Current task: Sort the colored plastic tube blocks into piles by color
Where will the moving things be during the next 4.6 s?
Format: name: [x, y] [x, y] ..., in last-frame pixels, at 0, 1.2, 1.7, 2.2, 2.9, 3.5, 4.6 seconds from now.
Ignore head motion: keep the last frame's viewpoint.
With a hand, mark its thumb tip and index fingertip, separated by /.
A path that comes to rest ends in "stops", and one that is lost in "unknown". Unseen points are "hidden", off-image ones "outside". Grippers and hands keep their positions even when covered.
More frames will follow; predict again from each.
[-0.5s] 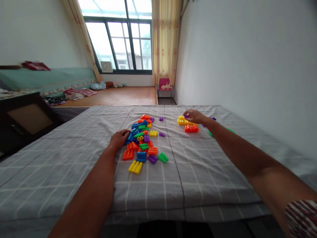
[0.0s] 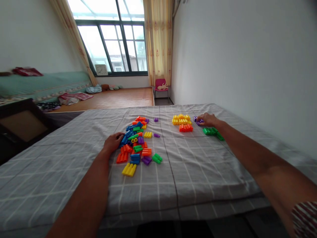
purple tube block: [156, 120] [170, 118] [202, 118] hidden hidden hidden hidden
purple tube block: [147, 121] [147, 121] [147, 121] [147, 121] [152, 125] [157, 128] [190, 113]
right hand: [200, 124]/[198, 122] [171, 121]/[167, 117] [202, 122]/[199, 117] [202, 119]/[197, 117] unknown

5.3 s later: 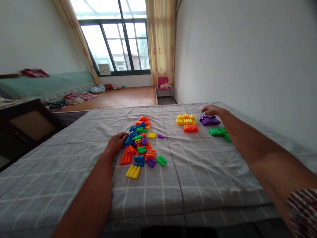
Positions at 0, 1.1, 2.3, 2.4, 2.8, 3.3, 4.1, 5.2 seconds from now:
purple tube block: [145, 141] [148, 140] [202, 119] hidden hidden hidden hidden hidden
purple tube block: hidden hidden hidden hidden hidden [148, 142] [165, 140] [217, 117]
right hand: [205, 115]/[201, 113] [148, 146]/[144, 137] [199, 115]/[198, 115] [186, 121]/[184, 120] [137, 147]/[131, 146] [159, 137]/[156, 137] [166, 146]/[160, 141] [216, 116]/[216, 116]

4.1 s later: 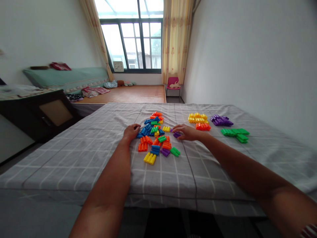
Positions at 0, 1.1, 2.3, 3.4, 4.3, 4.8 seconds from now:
purple tube block: [177, 135] [229, 118] hidden hidden hidden hidden
purple single tube block: [173, 131] [173, 131] [191, 124] hidden hidden hidden
purple tube block: [165, 152] [165, 152] [165, 152] [165, 152] [207, 112] [221, 115]
right hand: [178, 139]/[172, 134] [228, 117]/[227, 117] [190, 127]/[186, 124] [173, 149]/[166, 147] [207, 116]/[203, 112] [223, 117]/[218, 114]

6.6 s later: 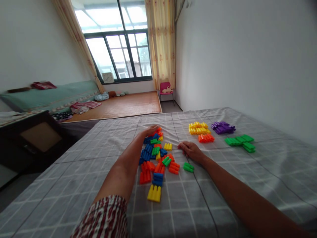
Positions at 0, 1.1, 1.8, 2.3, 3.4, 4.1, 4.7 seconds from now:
green double tube block: [189, 167] [189, 167] [189, 167] [189, 158] [192, 159] [195, 155] [265, 143]
heap of mixed-color tube blocks: [155, 152] [159, 157] [159, 152] [165, 156] [170, 151] stops
left hand: [159, 126]/[159, 127] [142, 140]/[143, 137] [149, 128]/[150, 128] [167, 142]/[171, 143] [152, 150]/[150, 144] [146, 150]/[147, 148] [147, 150]/[147, 147]
right hand: [180, 144]/[178, 149] [181, 148]/[179, 143] [180, 146]/[179, 141] [186, 163]/[181, 154] [196, 157]/[190, 153] [192, 159]/[190, 152] [258, 146]/[258, 140]

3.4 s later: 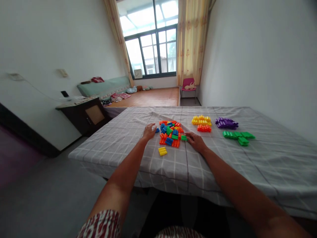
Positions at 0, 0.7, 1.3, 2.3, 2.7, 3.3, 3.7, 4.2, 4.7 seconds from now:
green double tube block: [184, 138] [187, 137] [260, 140] hidden hidden hidden hidden hidden hidden
green double tube block: [175, 137] [175, 137] [175, 137] [175, 137] [178, 137] [182, 138] [186, 142] [192, 148] [192, 148]
blue double tube block: [169, 141] [169, 141] [169, 141] [169, 141] [169, 141] [169, 141] [169, 141] [196, 135] [214, 140]
right hand: [188, 138]/[184, 135] [184, 139]/[185, 135] [253, 142]/[256, 137] [206, 136]/[204, 132] [174, 140]/[172, 136] [185, 140]/[184, 137] [179, 143]/[179, 141] [199, 135]/[195, 133] [209, 143]/[210, 138]

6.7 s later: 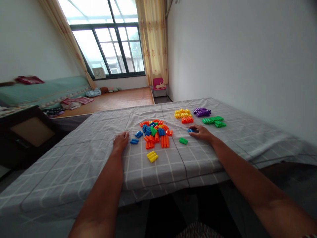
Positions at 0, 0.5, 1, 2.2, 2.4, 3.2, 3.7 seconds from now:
orange triple tube block: [165, 141] [165, 141] [165, 141] [190, 118] [189, 123] [186, 126] [186, 126]
right hand: [190, 134]/[188, 129] [190, 134]/[189, 129] [181, 135]/[178, 131] [188, 121]/[185, 118] [188, 123]/[185, 121] [186, 126]/[185, 125] [193, 135]/[190, 130]

